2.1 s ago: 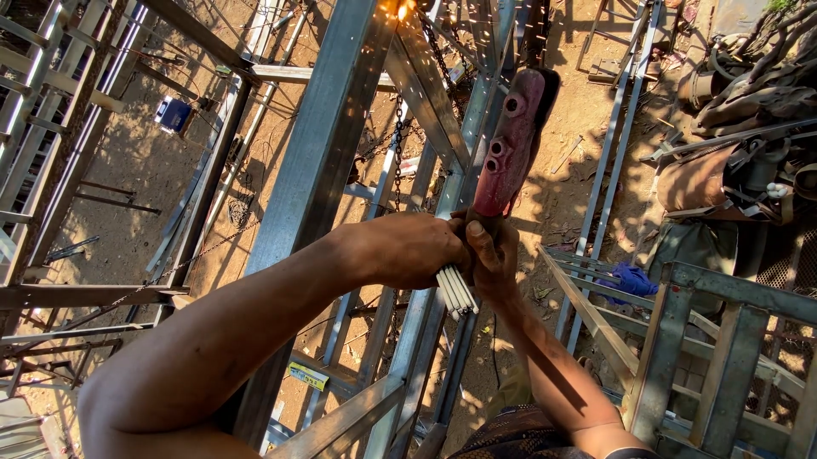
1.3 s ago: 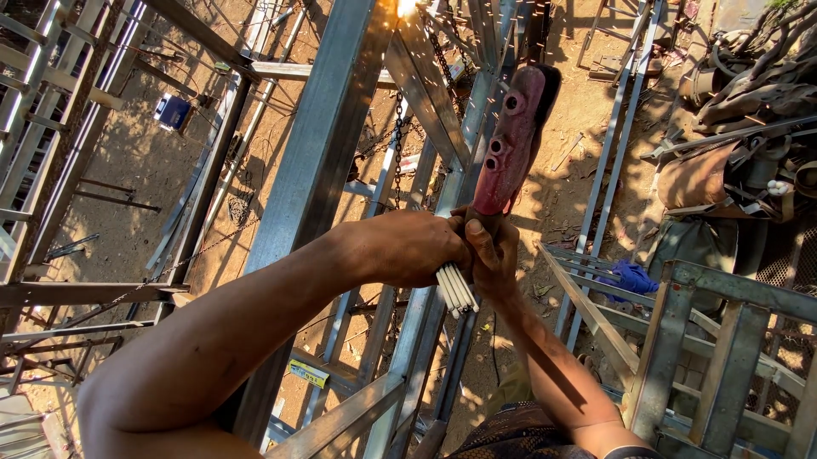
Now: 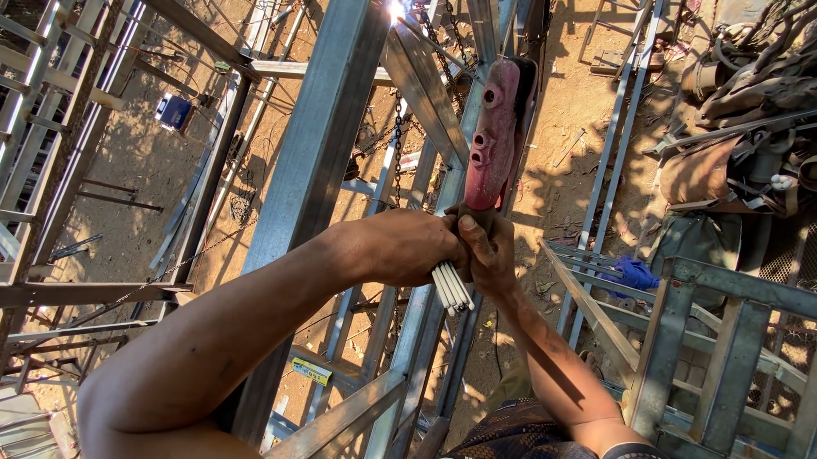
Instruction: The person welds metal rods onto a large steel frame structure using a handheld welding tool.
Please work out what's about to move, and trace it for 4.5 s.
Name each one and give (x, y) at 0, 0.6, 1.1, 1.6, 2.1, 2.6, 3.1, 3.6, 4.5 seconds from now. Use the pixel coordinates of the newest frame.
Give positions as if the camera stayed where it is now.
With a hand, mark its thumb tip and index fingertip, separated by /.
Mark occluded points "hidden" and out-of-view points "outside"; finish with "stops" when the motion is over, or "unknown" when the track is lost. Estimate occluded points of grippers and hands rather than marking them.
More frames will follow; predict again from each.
red welding electrode holder: (494, 145) (493, 146) (499, 146) (492, 146) (489, 147) (491, 148) (496, 150) (487, 147) (797, 226)
bundle of grey welding rods: (448, 280) (448, 280) (448, 280) (447, 281) (445, 282) (446, 283) (445, 284) (446, 282) (480, 267)
left hand: (432, 268)/(453, 275) (435, 267)/(455, 274) (431, 266)/(454, 275) (436, 265)/(459, 274) (432, 268)/(450, 276) (432, 268)/(451, 275) (427, 268)/(451, 277) (431, 267)/(453, 278) (460, 281)/(471, 266)
right hand: (464, 214)/(447, 221) (465, 213)/(445, 216) (467, 212)/(448, 217) (468, 215)/(451, 216) (461, 218)/(445, 215) (459, 220)/(445, 218) (464, 220)/(449, 216) (463, 215)/(446, 214) (728, 274)/(645, 219)

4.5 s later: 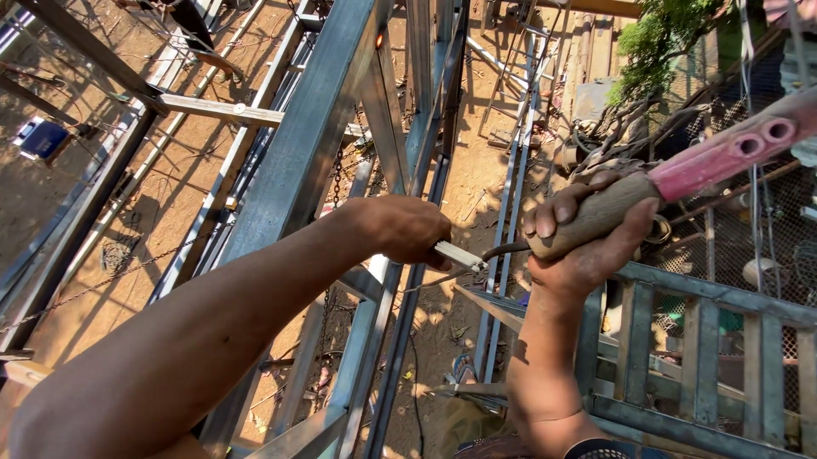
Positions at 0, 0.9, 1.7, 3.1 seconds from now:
red welding electrode holder: (689, 172) (669, 230) (662, 237) (747, 245)
bundle of grey welding rods: (453, 252) (426, 184) (461, 242) (412, 451)
left hand: (438, 264)/(443, 255) (440, 200)/(434, 194) (403, 308)/(406, 284) (415, 423)/(419, 399)
right hand: (655, 210)/(594, 185) (720, 243)/(656, 202) (687, 250)/(621, 221) outside/(718, 201)

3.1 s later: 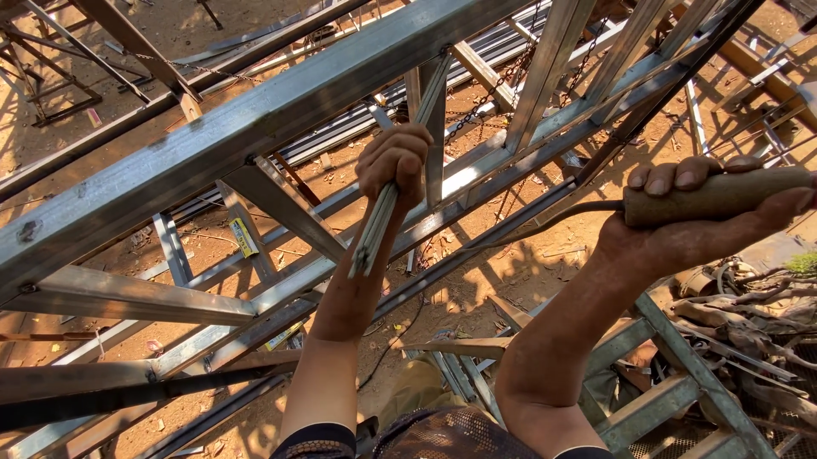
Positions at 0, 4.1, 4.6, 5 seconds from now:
red welding electrode holder: (728, 196) (493, 250) (480, 204) (447, 202)
bundle of grey welding rods: (396, 172) hidden (221, 35) (246, 134)
right hand: (774, 214)/(735, 156) (517, 248)/(492, 234) (425, 222)/(422, 214) (394, 212)/(381, 202)

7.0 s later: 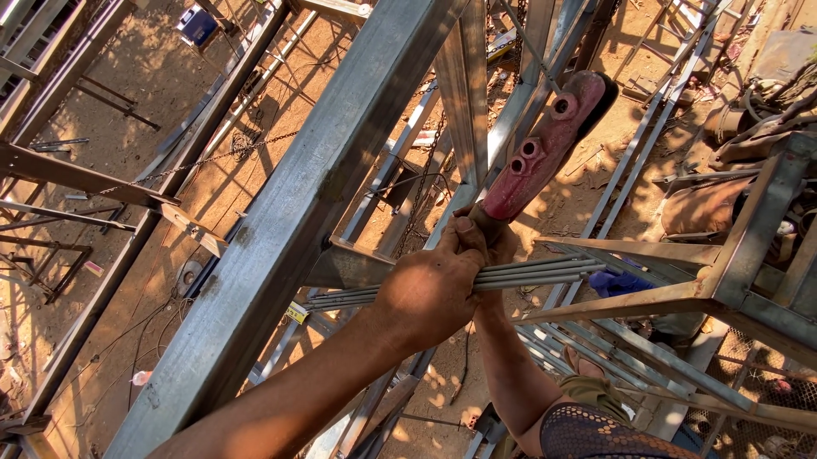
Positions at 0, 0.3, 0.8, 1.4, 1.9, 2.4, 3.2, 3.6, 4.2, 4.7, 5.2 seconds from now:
right hand: (456, 222)/(459, 214) (457, 217)/(461, 210) (457, 212)/(463, 210) (457, 215)/(462, 210) (453, 207)/(455, 210) (458, 208)/(454, 216) (455, 205)/(457, 212) (452, 212)/(459, 211) (456, 212)/(456, 211) (455, 214)/(457, 209) (458, 208)/(454, 211)

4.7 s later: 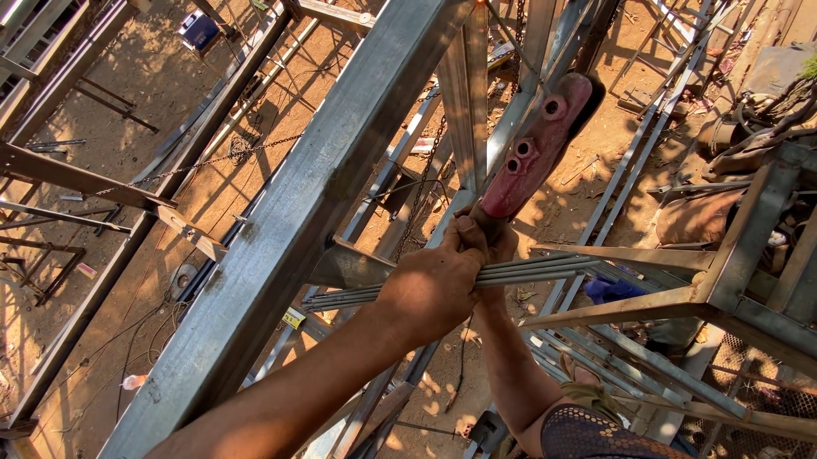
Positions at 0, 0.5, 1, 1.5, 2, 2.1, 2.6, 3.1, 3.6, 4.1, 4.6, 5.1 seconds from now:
right hand: (454, 216)/(457, 212) (458, 210)/(454, 212) (449, 215)/(453, 213) (447, 215)/(454, 218) (463, 213)/(459, 230) (460, 214)/(457, 228) (451, 216)/(453, 210) (448, 216)/(453, 213) (471, 215)/(460, 217) (457, 214)/(461, 211) stops

